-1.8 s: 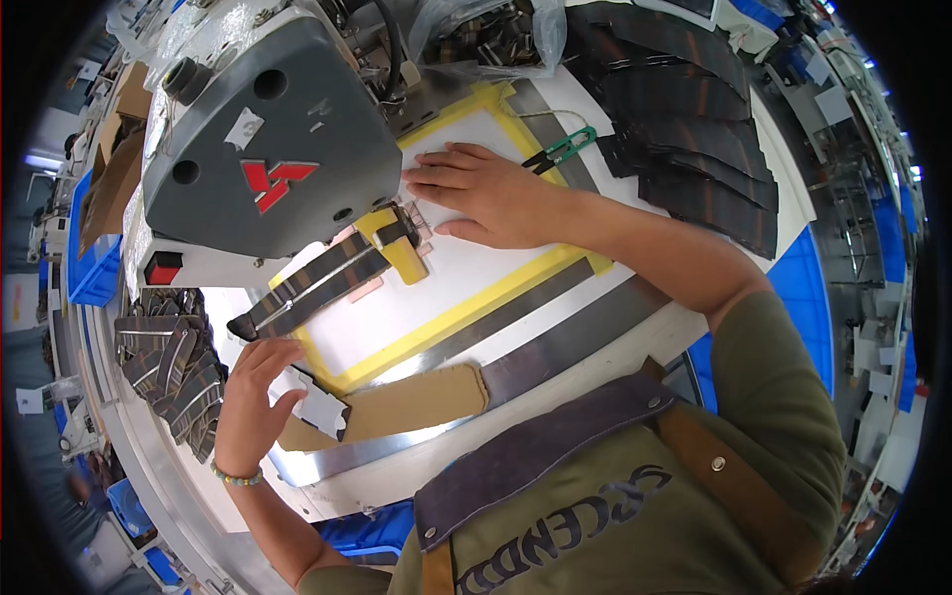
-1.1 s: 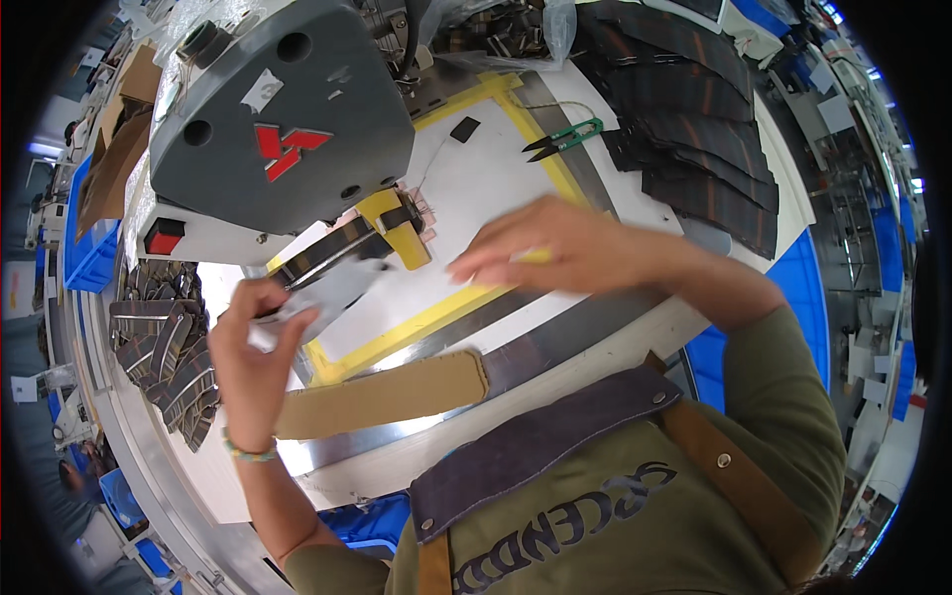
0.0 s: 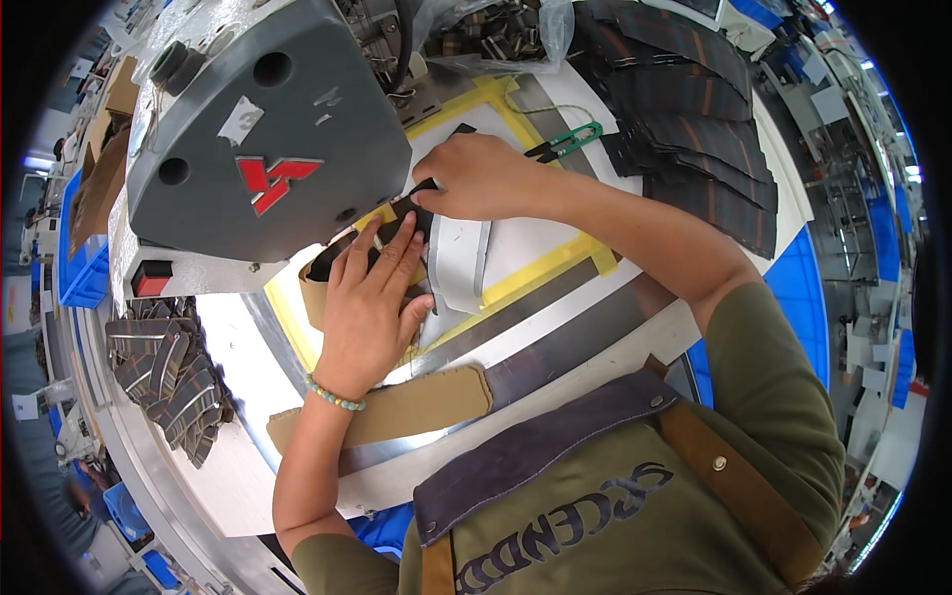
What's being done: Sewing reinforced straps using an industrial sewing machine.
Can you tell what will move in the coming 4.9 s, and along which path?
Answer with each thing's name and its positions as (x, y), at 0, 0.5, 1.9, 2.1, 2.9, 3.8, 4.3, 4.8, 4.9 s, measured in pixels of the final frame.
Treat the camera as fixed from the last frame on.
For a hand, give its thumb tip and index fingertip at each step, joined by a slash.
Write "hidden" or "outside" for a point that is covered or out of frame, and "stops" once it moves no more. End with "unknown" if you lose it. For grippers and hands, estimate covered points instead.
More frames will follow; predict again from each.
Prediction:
plaid strap with tan backing and white-lined end piece: (424, 275) (430, 277) (420, 266) (418, 262) (387, 251) (402, 275) (406, 271) stops
left hand: (431, 301)/(414, 239) (415, 291)/(411, 235) (393, 287)/(387, 235) (386, 280)/(385, 228) unknown
right hand: (422, 201)/(427, 189) (427, 199)/(413, 188) (462, 217)/(422, 230) (460, 211)/(418, 222) (445, 180)/(414, 181) (466, 194)/(426, 175) (454, 208)/(417, 190) (457, 239)/(418, 240) (455, 238)/(419, 240)

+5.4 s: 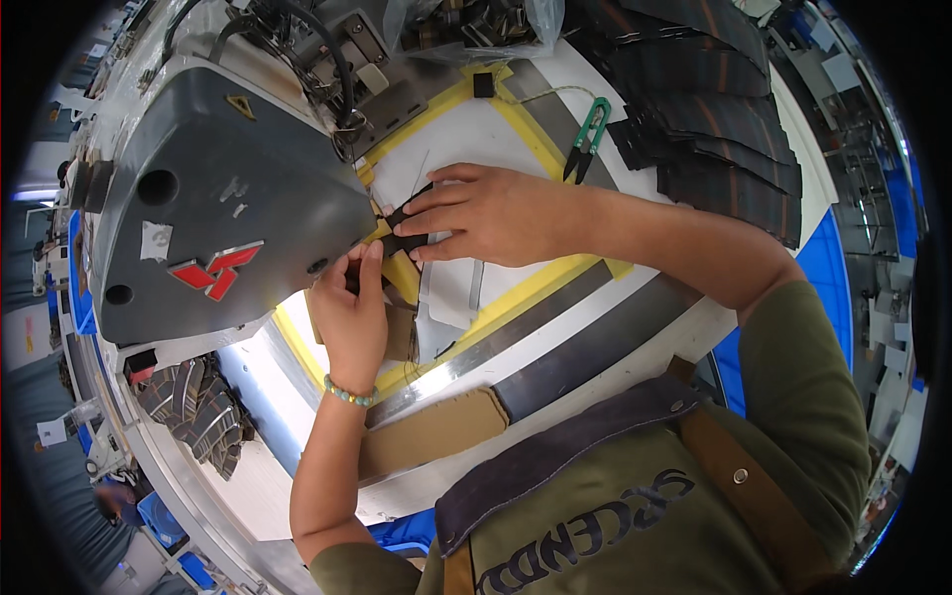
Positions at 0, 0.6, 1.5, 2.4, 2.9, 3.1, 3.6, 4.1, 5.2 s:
plaid strap with tan backing and white-lined end piece: (414, 286) (428, 286) (421, 289) (407, 276) (396, 256) (398, 257) (405, 281) (406, 280) (383, 291)
left hand: (375, 250)/(377, 259) (397, 297)/(403, 243) (390, 296)/(379, 243) (379, 303)/(369, 235) (365, 279)/(353, 227) (365, 278)/(352, 228) (384, 295)/(365, 233) (368, 300)/(363, 233) unknown
right hand: (455, 249)/(419, 258) (468, 249)/(417, 243) (465, 245)/(417, 239) (449, 230)/(408, 225) (435, 205)/(397, 203) (436, 206)/(401, 207) (448, 223)/(397, 216) (447, 217)/(406, 219) (455, 205)/(412, 204)

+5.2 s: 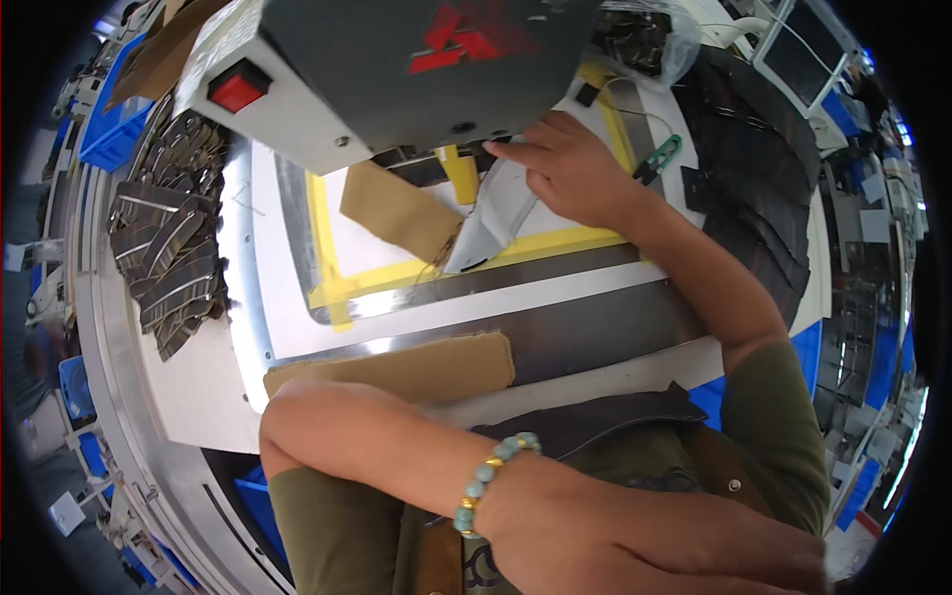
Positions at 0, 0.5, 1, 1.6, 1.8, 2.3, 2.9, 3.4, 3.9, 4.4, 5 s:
plaid strap with tan backing and white-lined end piece: (434, 216) (475, 212) (456, 219) (455, 221) (441, 216) (442, 217) (449, 221) (452, 222) (453, 225) (451, 227) (443, 214)
stack of tan strips: (393, 372) (393, 372) (393, 372) (393, 372) (393, 372) (372, 338) stops

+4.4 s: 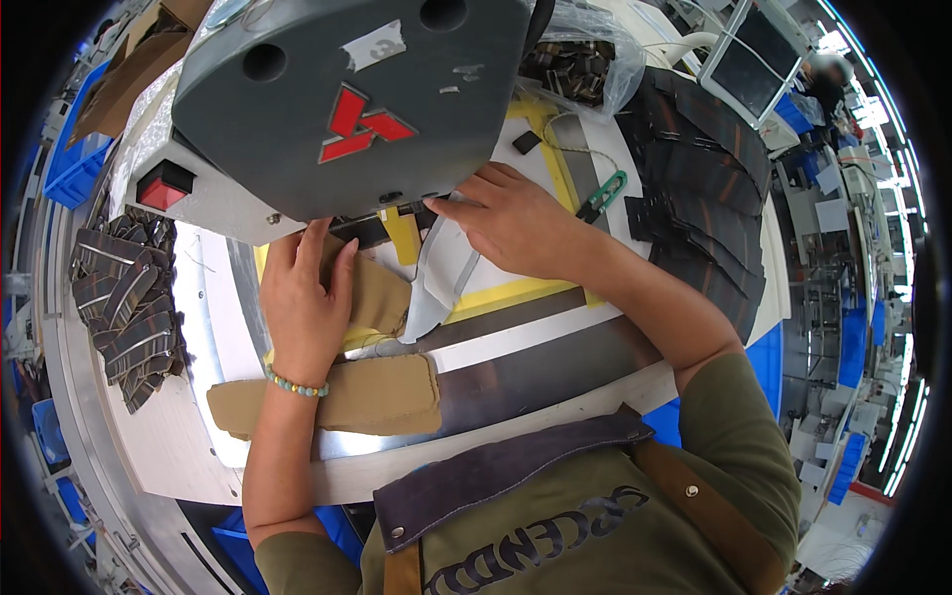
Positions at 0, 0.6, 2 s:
plaid strap with tan backing and white-lined end piece: (393, 280) (384, 267) (378, 354)
green thread snips: (601, 196) (601, 196) (526, 181)
left hand: (347, 247)/(323, 221) (335, 233)/(305, 209) (304, 341)/(305, 309)
right hand: (470, 229)/(438, 205) (467, 225)/(436, 200) (513, 215)/(478, 177)

